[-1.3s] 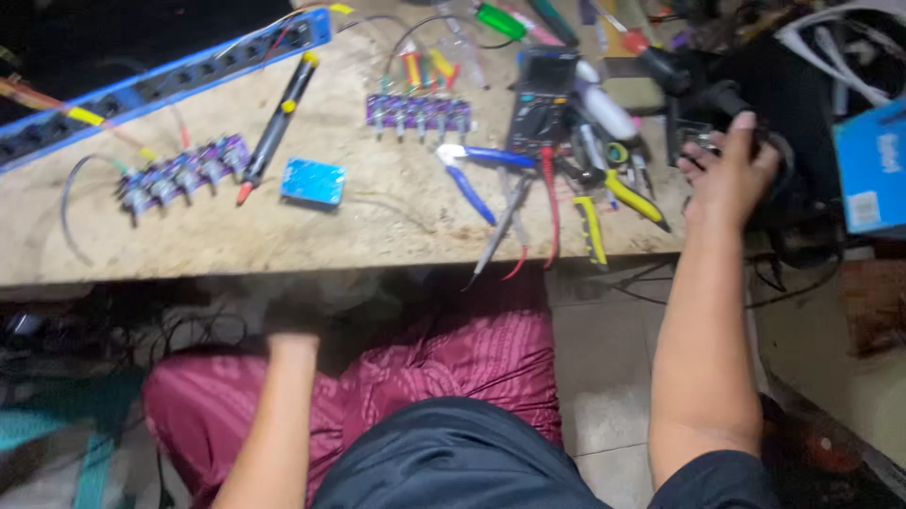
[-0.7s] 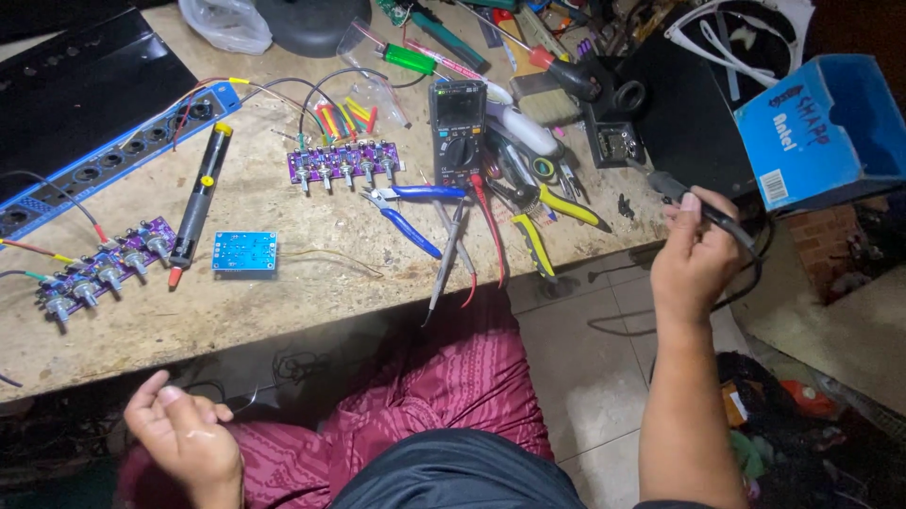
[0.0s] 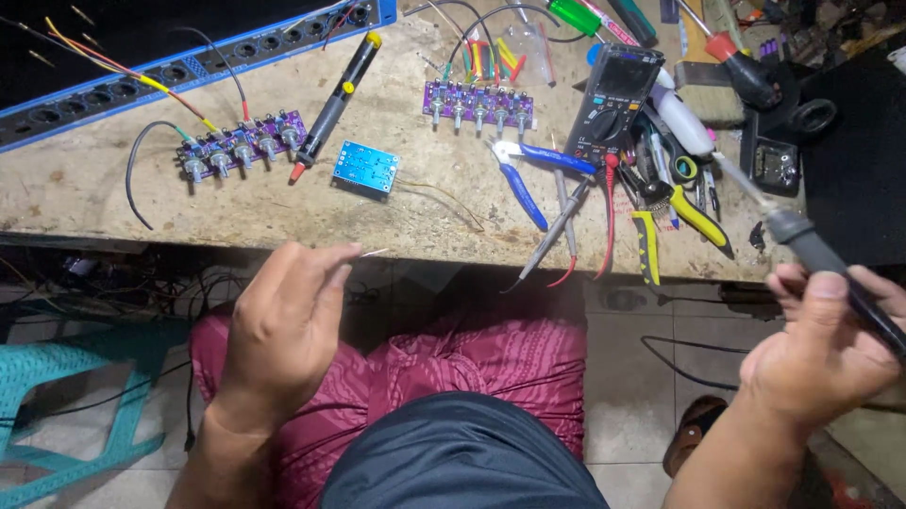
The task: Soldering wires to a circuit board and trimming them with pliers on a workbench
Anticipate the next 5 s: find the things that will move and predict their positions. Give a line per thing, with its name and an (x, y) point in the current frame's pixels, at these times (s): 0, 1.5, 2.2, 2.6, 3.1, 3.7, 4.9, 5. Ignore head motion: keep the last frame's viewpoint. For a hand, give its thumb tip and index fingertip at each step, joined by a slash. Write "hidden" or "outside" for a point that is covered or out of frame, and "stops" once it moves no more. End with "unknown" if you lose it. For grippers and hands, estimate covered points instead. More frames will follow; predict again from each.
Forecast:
soldering iron: (807, 246) (590, 240) stops
short piece of solder wire: (372, 253) (462, 240) (478, 231) (481, 228) stops
left hand: (344, 270)/(357, 249) (475, 234)/(466, 234) stops
right hand: (832, 276)/(858, 276) (625, 241)/(605, 237) stops

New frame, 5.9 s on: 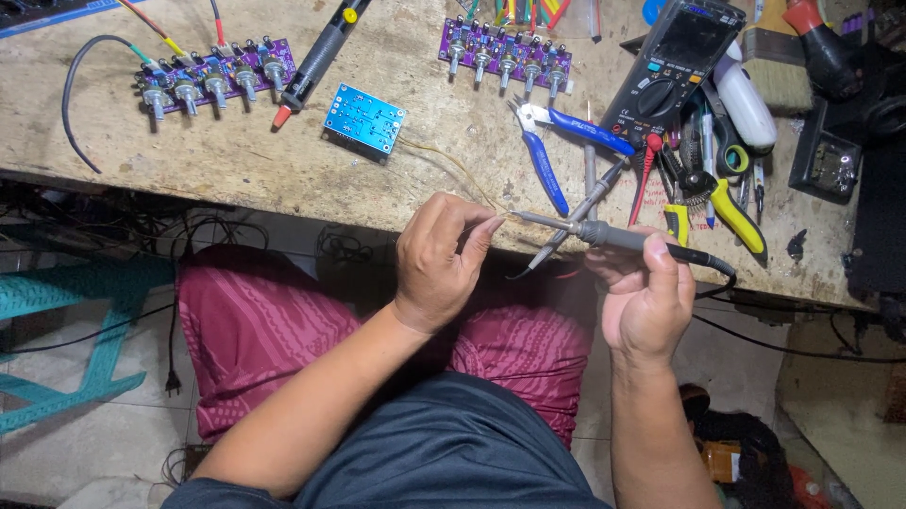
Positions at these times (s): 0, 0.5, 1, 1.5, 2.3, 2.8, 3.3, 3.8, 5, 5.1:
short piece of solder wire: (504, 215) (476, 225) (491, 218) (479, 217) (490, 205) stops
left hand: (498, 220)/(488, 217) (469, 225)/(465, 226) (492, 237)/(485, 229) (490, 217)/(478, 213) (482, 209)/(473, 206) stops

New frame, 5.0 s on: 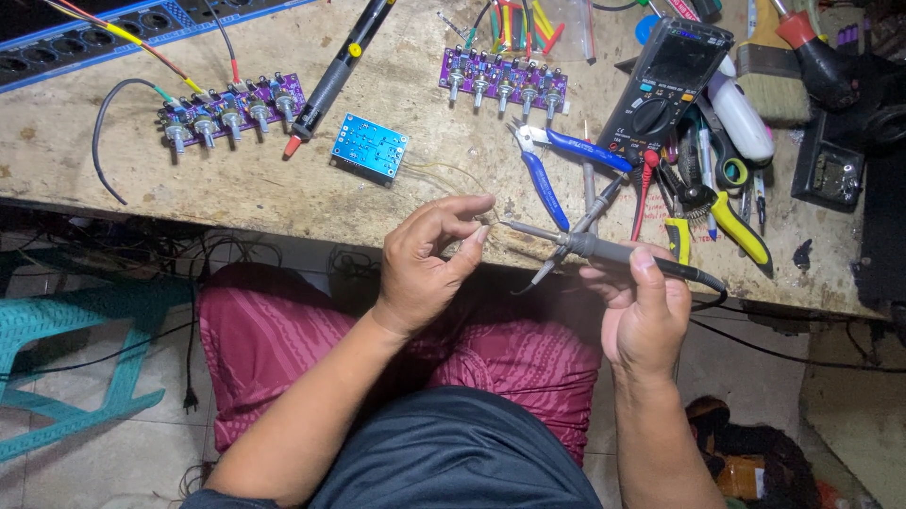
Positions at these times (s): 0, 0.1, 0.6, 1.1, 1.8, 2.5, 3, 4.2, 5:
soldering iron: (599, 249) (598, 249) (598, 250) (598, 249) (599, 249) (600, 249) (600, 249) hidden outside
short piece of solder wire: (493, 223) (492, 223) (493, 225) (495, 226) (495, 226) (498, 226) (497, 227) (495, 225) (511, 224)
left hand: (487, 229)/(474, 230) (488, 230)/(475, 230) (487, 229)/(477, 230) (491, 231)/(480, 232) (492, 230)/(481, 234) (495, 230)/(485, 231) (494, 230)/(487, 230) (489, 230)/(481, 225) (498, 230)/(495, 228)
right hand: (639, 254)/(625, 249) (640, 253)/(626, 248) (638, 257)/(624, 252) (640, 255)/(627, 250) (641, 255)/(627, 251) (644, 252)/(630, 251) (644, 255)/(632, 255) (643, 256)/(632, 257) outside

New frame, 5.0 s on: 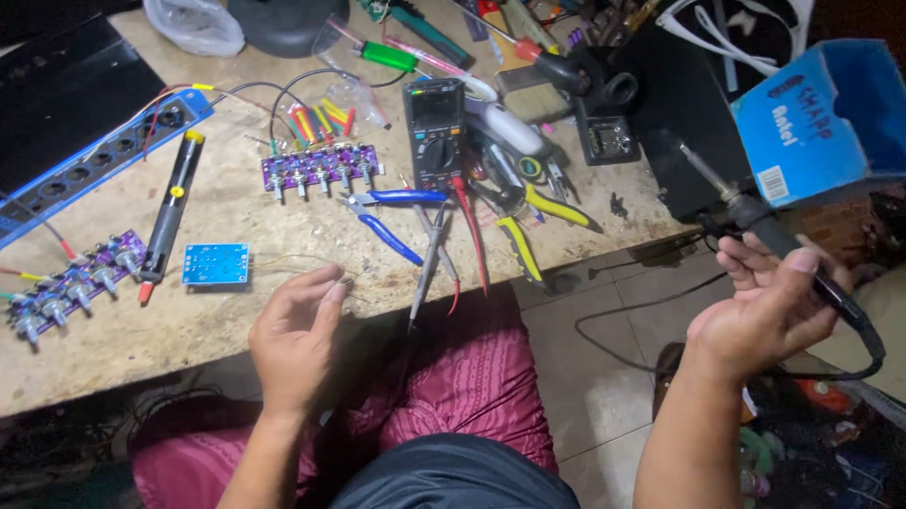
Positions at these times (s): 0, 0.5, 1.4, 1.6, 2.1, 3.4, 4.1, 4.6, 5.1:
soldering iron: (766, 229) (699, 156) (632, 103) stops
short piece of solder wire: (348, 280) (347, 313) hidden hidden hidden hidden hidden hidden hidden
blue circuit board with wires: (217, 264) (217, 264) (217, 264) (241, 271) (252, 288) (240, 278) stops
left hand: (340, 289)/(335, 289) (342, 320)/(338, 320) (273, 354)/(259, 338) (248, 307)/(236, 256) (243, 309)/(257, 271) (274, 305)/(232, 262) (258, 290)/(217, 265) (254, 292)/(220, 271) (219, 324)/(195, 301)
right hand: (805, 257)/(802, 248) (711, 162)/(708, 153) (621, 158)/(636, 138) (426, 222)/(427, 211) (295, 301)/(294, 294) (426, 250)/(429, 226) (542, 15)/(547, 20) (540, 6)/(521, 19) outside

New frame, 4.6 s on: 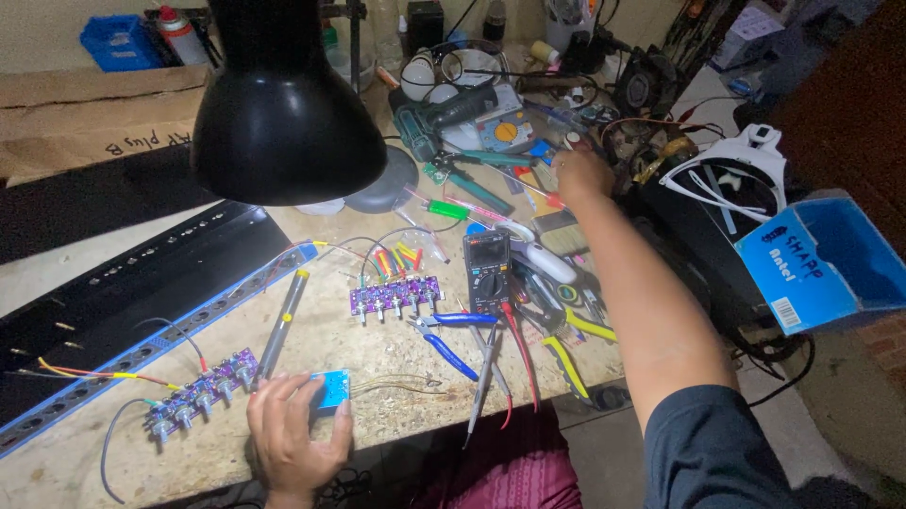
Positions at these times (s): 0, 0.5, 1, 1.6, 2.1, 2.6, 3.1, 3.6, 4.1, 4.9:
thin black wire: hidden (661, 130) (380, 488) (383, 458) (402, 502) (392, 439) (390, 451) (387, 455) (384, 456) (381, 464)
yellow-handled wire stripper: (561, 329) (561, 329) (561, 329) (561, 329) (561, 329) (572, 330) (434, 477) (427, 477) (421, 482) (416, 483)
left hand: (343, 402)/(321, 384) (322, 431)/(306, 410) outside/(384, 502) (375, 478)/(374, 456) (371, 457)/(383, 447) (388, 449)/(388, 438) (384, 466)/(381, 452) (379, 470)/(375, 455) (376, 471)/(372, 456) (372, 473)/(368, 466)
right hand: (566, 167)/(552, 175) (689, 130)/(687, 133) (395, 492)/(373, 478) (445, 374)/(456, 349) (474, 363)/(486, 350) (567, 359)/(585, 351) (464, 492)/(440, 470) (451, 495)/(423, 461) (437, 502)/(415, 459) outside/(413, 464)

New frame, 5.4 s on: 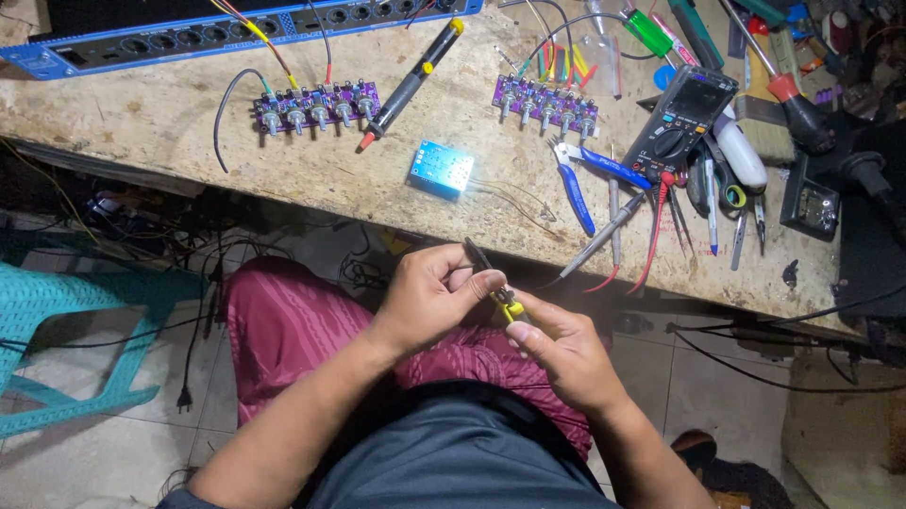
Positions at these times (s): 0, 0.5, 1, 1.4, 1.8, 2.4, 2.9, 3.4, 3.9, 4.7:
thin black wire: (478, 277) (467, 288) (439, 263) (452, 318) (450, 329) (340, 266) (447, 84) (479, 91) stops
yellow-handled wire stripper: (508, 304) (505, 310) (689, 254) (693, 230) stops
black digital multimeter: (682, 124) (682, 124) (682, 124) (682, 124) (682, 124) (682, 124) (682, 124) (682, 124) (682, 124) (701, 111)
gray tweezer test probe: (603, 236) (603, 236) (603, 236) (603, 236) (603, 236) (603, 236) (603, 236) (603, 236) (603, 236) (679, 234)
left hand: (499, 273)/(452, 294) (491, 277)/(441, 296) (475, 263)/(411, 284) (454, 268)/(452, 294) (466, 270)/(471, 294) (431, 302)/(441, 297) (503, 114)/(453, 83) (488, 215)/(491, 175) (415, 284)/(417, 277) (403, 284)/(406, 262)
right hand: (510, 324)/(502, 281) (505, 337)/(496, 293) (659, 261)/(713, 227) (672, 230)/(702, 207) (494, 278)/(486, 274) (456, 309)/(454, 313) (476, 329)/(471, 326) (435, 324)/(448, 317) (416, 297)/(428, 304) (658, 307)/(636, 330)

